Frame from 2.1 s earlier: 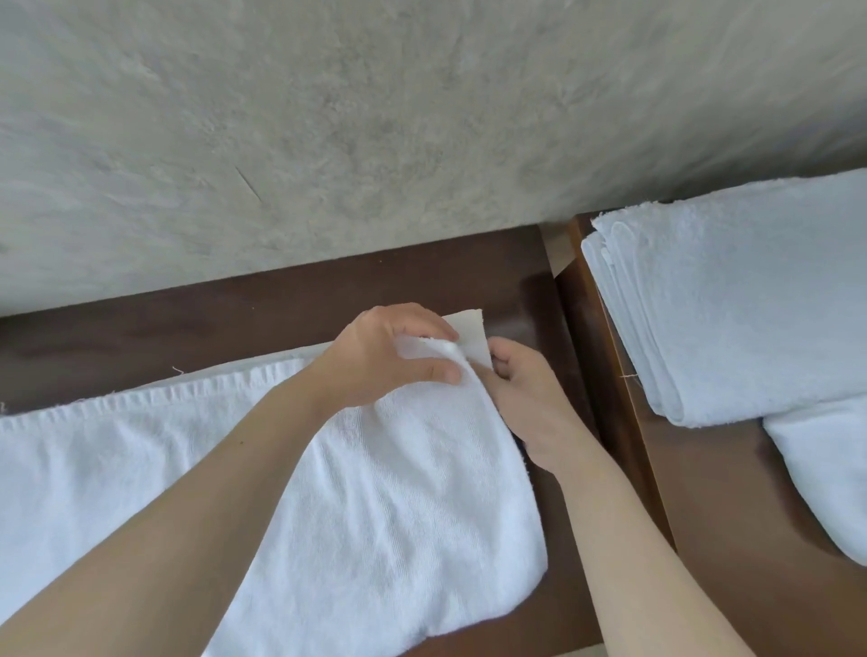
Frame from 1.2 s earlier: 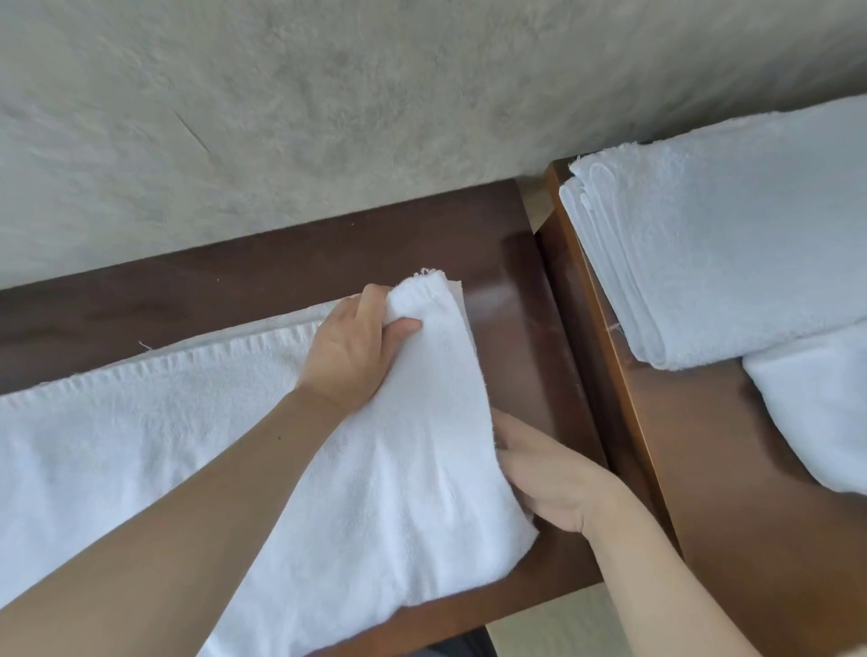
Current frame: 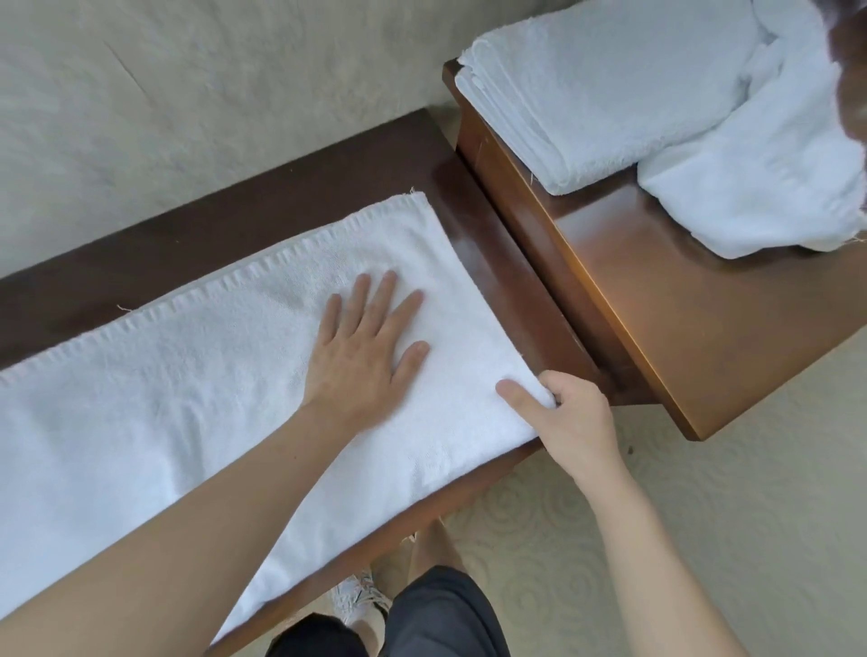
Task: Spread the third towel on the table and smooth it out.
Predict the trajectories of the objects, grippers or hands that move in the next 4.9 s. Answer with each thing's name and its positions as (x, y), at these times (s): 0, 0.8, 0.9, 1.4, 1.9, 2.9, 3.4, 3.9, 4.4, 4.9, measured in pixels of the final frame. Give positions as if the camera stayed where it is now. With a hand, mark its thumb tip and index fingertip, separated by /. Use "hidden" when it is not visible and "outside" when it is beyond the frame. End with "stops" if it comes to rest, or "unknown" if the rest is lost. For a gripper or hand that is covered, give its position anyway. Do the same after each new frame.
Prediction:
white towel: (230, 420) (202, 461) stops
left hand: (420, 338)/(412, 286) (299, 354)/(267, 295) (295, 354)/(263, 294) (296, 355)/(266, 295) (288, 354)/(260, 294) (287, 356)/(260, 292) (287, 355)/(263, 294) (287, 357)/(262, 294) (290, 358)/(262, 294) (293, 361)/(262, 296)
right hand: (499, 378)/(557, 412) (343, 302)/(367, 247) (297, 320)/(299, 268) (298, 315)/(307, 264) (403, 325)/(440, 279) (398, 257)/(442, 216) (439, 325)/(491, 292) (424, 359)/(473, 319) (414, 328)/(454, 280) (381, 253)/(421, 206)

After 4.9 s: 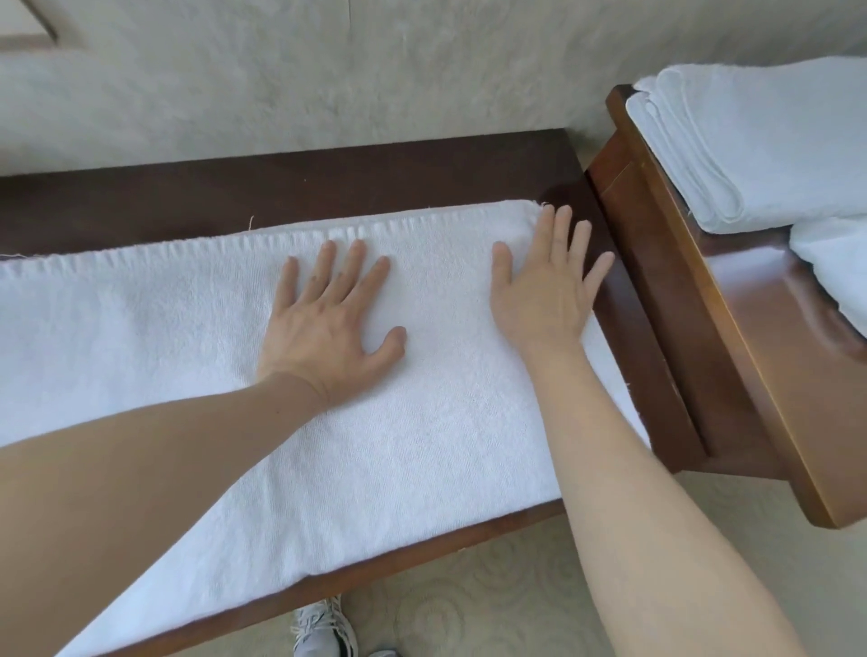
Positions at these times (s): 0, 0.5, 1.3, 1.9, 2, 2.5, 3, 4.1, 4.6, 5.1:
left hand: (398, 322)/(380, 251) (391, 309)/(389, 261) (101, 351)/(86, 294) outside (38, 396)/(25, 323) outside (43, 528)/outside (213, 506)/(181, 420) (381, 440)/(364, 368) (548, 359)/(534, 299)
right hand: (507, 243)/(555, 210) (485, 327)/(526, 281) (121, 334)/(149, 276) (113, 347)/(139, 279) (117, 347)/(138, 280) (103, 340)/(134, 278) (61, 458)/(96, 368) (359, 388)/(390, 324) (501, 379)/(518, 327) (582, 365)/(608, 339)

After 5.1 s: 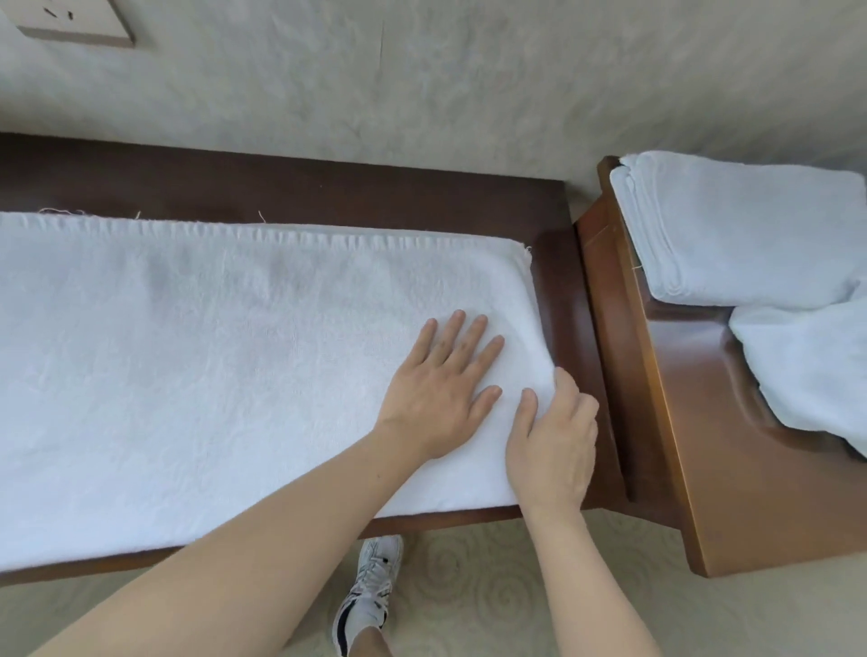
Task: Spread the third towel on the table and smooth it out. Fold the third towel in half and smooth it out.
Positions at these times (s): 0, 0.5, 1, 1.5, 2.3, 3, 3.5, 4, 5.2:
white towel: (251, 379) (277, 374) (173, 376) (109, 385) (39, 386) (49, 366) (38, 392) (19, 391) (19, 391)
left hand: (497, 383)/(497, 329) (565, 327)/(554, 282) (466, 250)/(439, 258) (10, 229)/(26, 204) outside outside outside outside outside
right hand: (529, 395)/(558, 377) (540, 385)/(541, 412) (373, 356)/(391, 346) outside outside outside outside outside (55, 377)/(80, 307)

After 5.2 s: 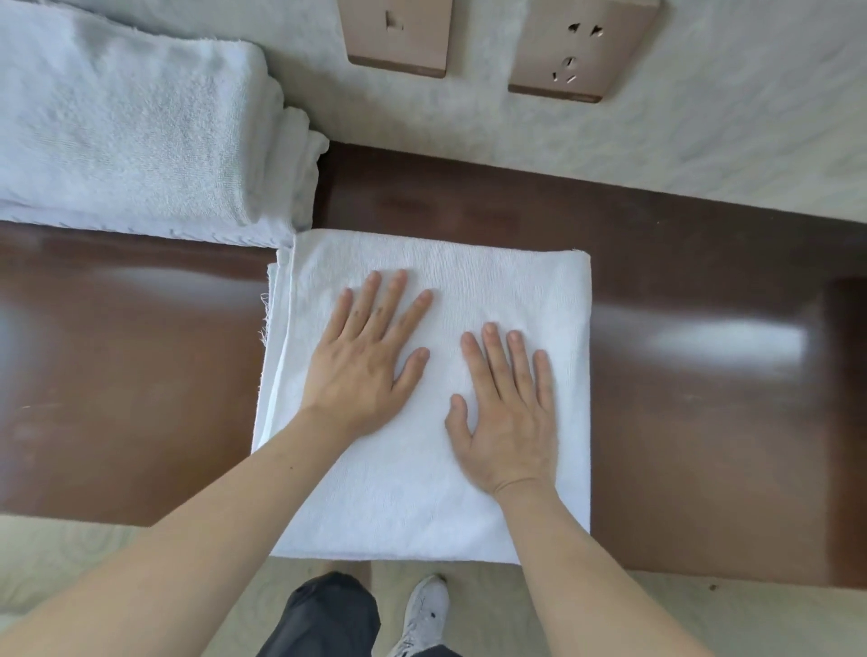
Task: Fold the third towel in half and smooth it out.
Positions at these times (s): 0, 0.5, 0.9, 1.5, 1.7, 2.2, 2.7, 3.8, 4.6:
white towel: (427, 393) (427, 393) (427, 393) (427, 393) (427, 393) (427, 393) (442, 391) (510, 349) (504, 371)
left hand: (419, 347)/(417, 288) (436, 454)/(423, 389) (399, 437)/(369, 370) (382, 323)/(374, 269) (364, 277)/(347, 227) (345, 459)/(333, 399) (350, 382)/(339, 327) (476, 225)/(498, 202) (450, 544)/(472, 475)
right hand: (462, 394)/(478, 334) (467, 394)/(478, 335) (467, 393)/(478, 333) (461, 396)/(477, 335) (462, 393)/(477, 334) (465, 393)/(477, 335) (483, 387)/(505, 331) (515, 300)/(544, 252) (502, 494)/(501, 423)

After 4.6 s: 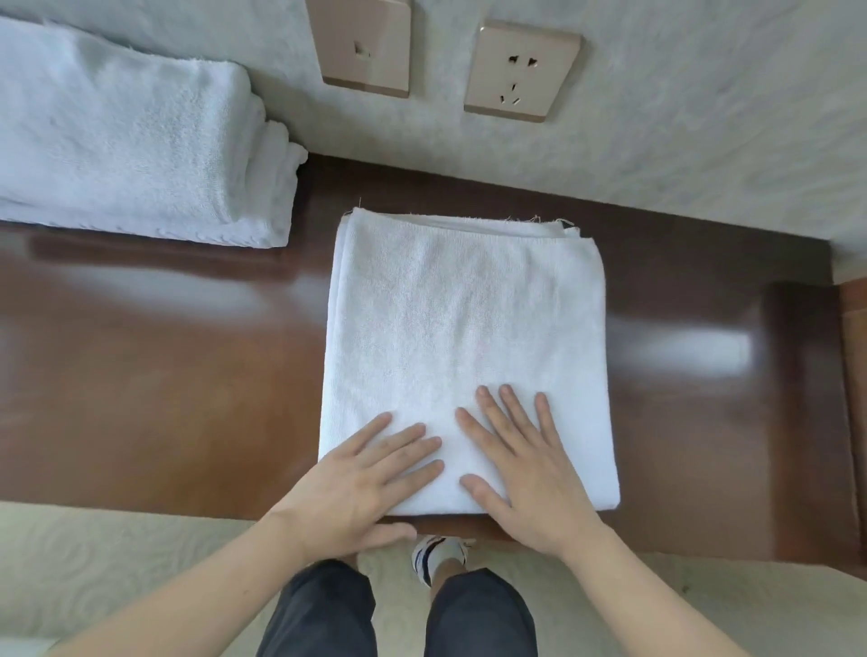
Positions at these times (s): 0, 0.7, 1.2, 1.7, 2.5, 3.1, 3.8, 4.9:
white towel: (467, 363) (481, 337) (478, 300) (457, 286) (472, 290) (472, 290) (469, 283) (260, 257)
left hand: (415, 522)/(436, 457) (446, 451)/(424, 415) (458, 249)/(390, 250) (432, 210)/(390, 218) (444, 269)/(434, 219) (426, 252)/(413, 200) (403, 245)/(386, 212) (39, 103)/(74, 154)
right hand: (463, 473)/(463, 409) (501, 443)/(502, 430) (509, 263)/(538, 278) (490, 226)/(520, 238) (531, 260)/(537, 221) (524, 255)/(536, 212) (555, 245)/(566, 210) (455, 162)/(456, 210)

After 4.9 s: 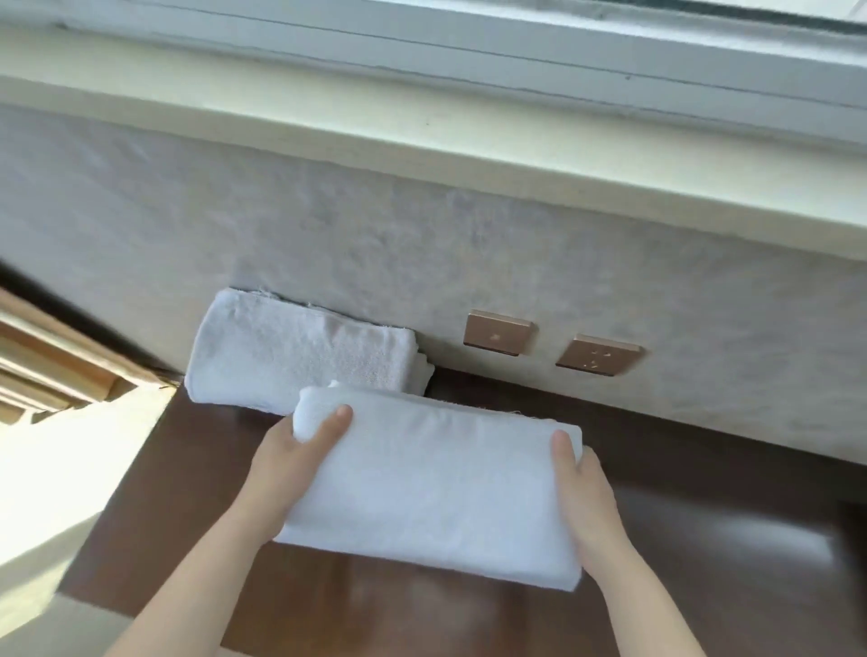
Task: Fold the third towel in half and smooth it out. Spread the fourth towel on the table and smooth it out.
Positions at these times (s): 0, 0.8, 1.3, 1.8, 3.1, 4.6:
white towel: (433, 485) (297, 355) (293, 352) (302, 356) (285, 349) hidden
left hand: (351, 407)/(349, 422) (234, 288)/(218, 313) (229, 283)/(208, 294) (241, 296)/(221, 303) (285, 332)/(301, 295) unknown
right hand: (560, 427)/(555, 446) (393, 312)/(407, 343) (394, 309)/(408, 341) (405, 315)/(419, 347) (352, 345)/(384, 320) unknown

